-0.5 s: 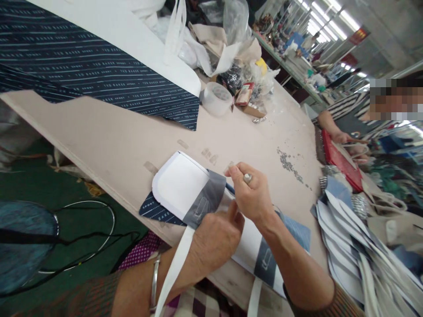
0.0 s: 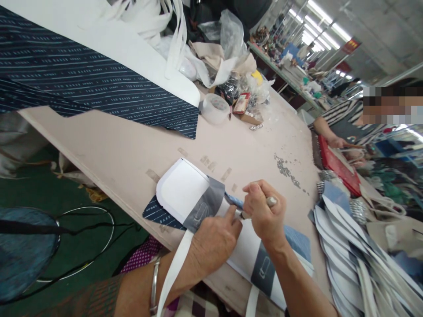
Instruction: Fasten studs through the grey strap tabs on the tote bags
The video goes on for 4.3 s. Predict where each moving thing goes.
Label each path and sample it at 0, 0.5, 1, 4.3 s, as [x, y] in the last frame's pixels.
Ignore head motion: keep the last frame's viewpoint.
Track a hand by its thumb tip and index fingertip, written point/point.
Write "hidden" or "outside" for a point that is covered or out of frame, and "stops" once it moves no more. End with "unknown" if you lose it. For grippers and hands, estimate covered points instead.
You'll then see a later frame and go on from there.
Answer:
navy and white tote bag panel: [230, 225] [229, 225] [230, 227] outside
white-handled hand tool: [240, 192] [243, 189] [251, 195] hidden
left hand: [234, 229]/[237, 225] [230, 228]/[236, 225] [231, 229]/[236, 227] [236, 220]/[236, 187]

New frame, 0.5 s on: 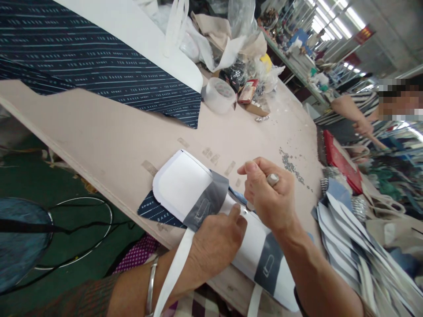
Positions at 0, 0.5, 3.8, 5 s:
navy and white tote bag panel: [231, 222] [232, 223] outside outside
small metal stud: hidden hidden [241, 215] [197, 180]
left hand: [233, 226]/[240, 222] [234, 226]/[239, 224] [243, 220]/[243, 183] [197, 180]/[214, 140]
right hand: [250, 163]/[242, 177] [250, 172]/[241, 182] [306, 213]/[303, 203] [193, 179]/[197, 182]

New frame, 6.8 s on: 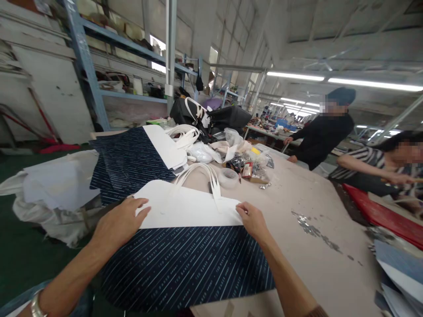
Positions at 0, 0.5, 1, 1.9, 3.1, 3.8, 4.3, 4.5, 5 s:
navy and white tote bag panel: [190, 229] [180, 228] [217, 267] [264, 292] [268, 301] [268, 301] [266, 295] [266, 295] [266, 288]
small metal stud: hidden hidden hidden [275, 285] [280, 301] [283, 299] [276, 296] stops
right hand: [239, 208]/[236, 210] [217, 198]/[216, 198] [255, 226]/[251, 228] [277, 282]/[272, 281] [283, 298]/[277, 299] [285, 299]/[281, 299] [281, 299]/[280, 302] [280, 298]/[281, 304] [276, 295]/[284, 306]

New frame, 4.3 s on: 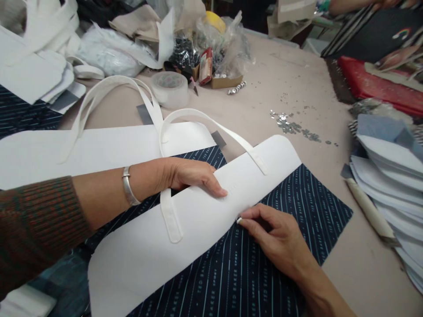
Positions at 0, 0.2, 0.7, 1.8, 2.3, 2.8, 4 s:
navy and white tote bag panel: [218, 240] [219, 239] [219, 235] hidden hidden [228, 215] [222, 221]
small metal stud: [239, 220] [239, 221] [236, 221] hidden hidden hidden [239, 201]
right hand: [244, 222]/[242, 224] [242, 221]/[243, 226] [239, 218]/[247, 224] [351, 162]/[345, 162] [323, 140]/[329, 136] [308, 141]/[302, 144] [242, 198]/[240, 203]

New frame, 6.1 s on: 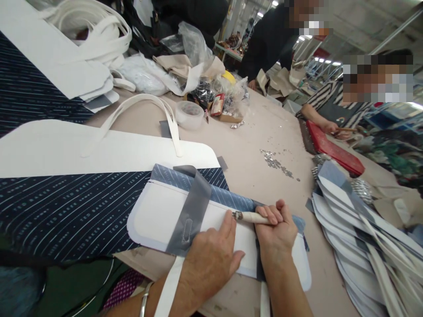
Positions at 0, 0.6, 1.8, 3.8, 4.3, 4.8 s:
white-handled hand tool: [261, 218] [261, 214] [202, 199] hidden outside outside
navy and white tote bag panel: [219, 231] [218, 231] [222, 220] [264, 179] outside [381, 213]
left hand: [238, 252]/[234, 218] [238, 252]/[234, 221] [238, 252]/[231, 234] unknown
right hand: [283, 200]/[281, 204] [284, 196]/[276, 197] [208, 176]/[204, 184] outside outside outside

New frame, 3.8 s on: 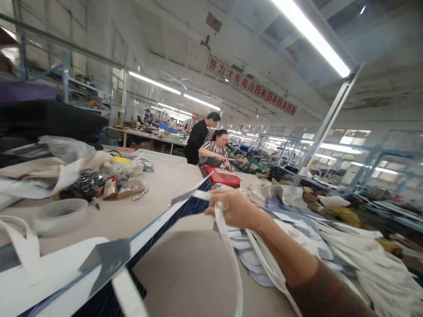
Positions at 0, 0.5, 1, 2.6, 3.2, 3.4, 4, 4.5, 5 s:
white-handled hand tool: [220, 210] [279, 213] [251, 221] [218, 281] stops
navy and white tote bag panel: [152, 240] [264, 201] [240, 208] stops
navy and white tote bag panel: [33, 286] [33, 286] [33, 286] [33, 286] [33, 286] hidden hidden outside outside
small metal stud: hidden hidden outside hidden outside outside outside [131, 314] outside
right hand: [208, 212]/[213, 215] [273, 211]/[278, 214] [243, 223]/[243, 217] outside outside outside outside outside outside

